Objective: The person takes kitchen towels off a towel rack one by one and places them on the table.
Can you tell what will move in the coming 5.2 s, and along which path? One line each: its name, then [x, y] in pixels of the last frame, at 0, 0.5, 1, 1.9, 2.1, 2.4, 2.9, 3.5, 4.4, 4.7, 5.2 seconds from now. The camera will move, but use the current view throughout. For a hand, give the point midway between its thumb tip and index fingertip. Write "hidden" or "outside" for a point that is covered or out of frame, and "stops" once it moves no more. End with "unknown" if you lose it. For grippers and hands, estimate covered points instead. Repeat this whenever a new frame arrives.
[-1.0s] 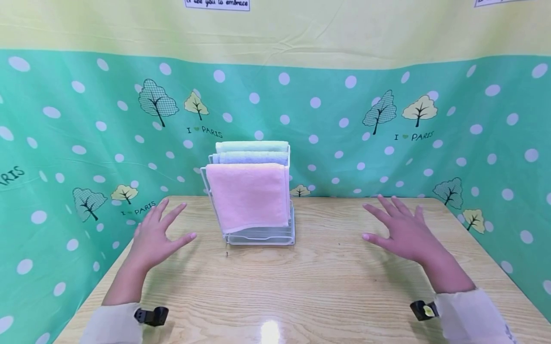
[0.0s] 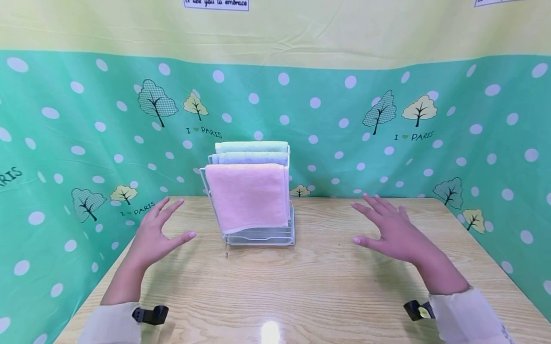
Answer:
left hand: [182, 218] [182, 217] [181, 215] [184, 209] [186, 208] [187, 205] [190, 201] [192, 193] [196, 185] [199, 184] [201, 182]
right hand: [352, 223] [347, 224] [343, 223] [329, 222] [327, 221] [324, 218] [313, 213] [307, 206] [296, 195] [293, 193] [288, 189]

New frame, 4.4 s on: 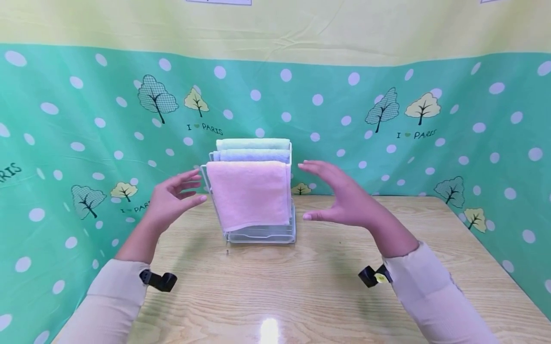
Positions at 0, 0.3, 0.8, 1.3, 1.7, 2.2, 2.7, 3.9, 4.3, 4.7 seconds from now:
right hand: [298, 193] [296, 191] [291, 188] [282, 182] [275, 179] [266, 174] [255, 168] [240, 162] [238, 165] [237, 167]

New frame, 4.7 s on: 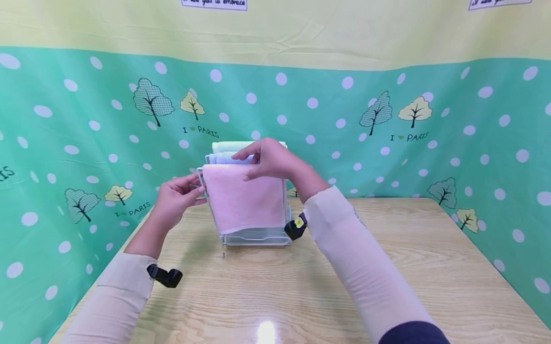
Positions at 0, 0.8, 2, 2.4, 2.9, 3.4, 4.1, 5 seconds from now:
pink kitchen towel: [246, 197] [246, 197] [248, 178] [251, 173] [259, 166] [269, 159] [281, 154] [302, 138]
right hand: [233, 170] [235, 171] [242, 148] [247, 142] [260, 134] [277, 126] [299, 124] [328, 106]

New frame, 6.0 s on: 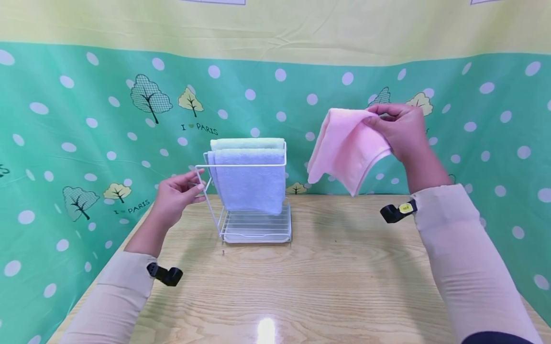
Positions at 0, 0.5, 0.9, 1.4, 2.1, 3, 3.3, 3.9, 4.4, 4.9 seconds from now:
pink kitchen towel: [347, 149] [349, 158] [344, 166] [330, 173] [315, 182] [314, 191] [320, 193] [333, 204] [339, 209] [341, 213]
right hand: [363, 113] [361, 124] [355, 132] [341, 143] [327, 155] [332, 173] [340, 176] [350, 189] [357, 198] [361, 205]

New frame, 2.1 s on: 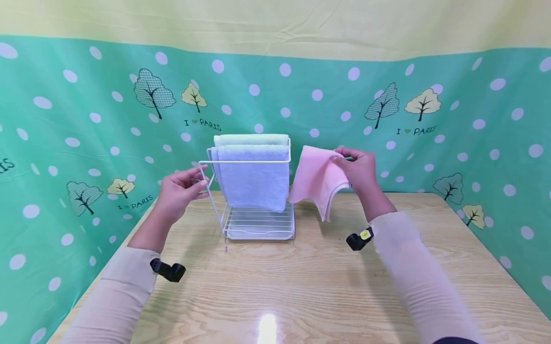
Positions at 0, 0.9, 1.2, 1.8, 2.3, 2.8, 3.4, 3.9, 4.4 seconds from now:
pink kitchen towel: [319, 180] [318, 189] [324, 191] [338, 202] [343, 207] [345, 211] [344, 214] [334, 213] [330, 212]
right hand: [331, 152] [336, 171] [344, 173] [355, 187] [361, 196] [365, 204] [367, 212] [354, 211] [351, 210]

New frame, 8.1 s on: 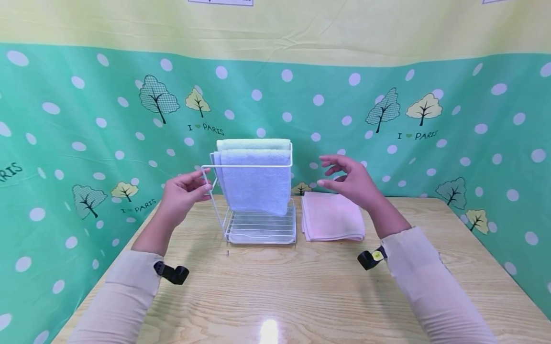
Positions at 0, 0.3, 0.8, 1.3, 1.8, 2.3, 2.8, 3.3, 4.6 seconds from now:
right hand: [316, 170] [314, 168] [309, 162] [302, 156] [296, 150] [288, 146] [278, 145] [268, 143] [251, 145]

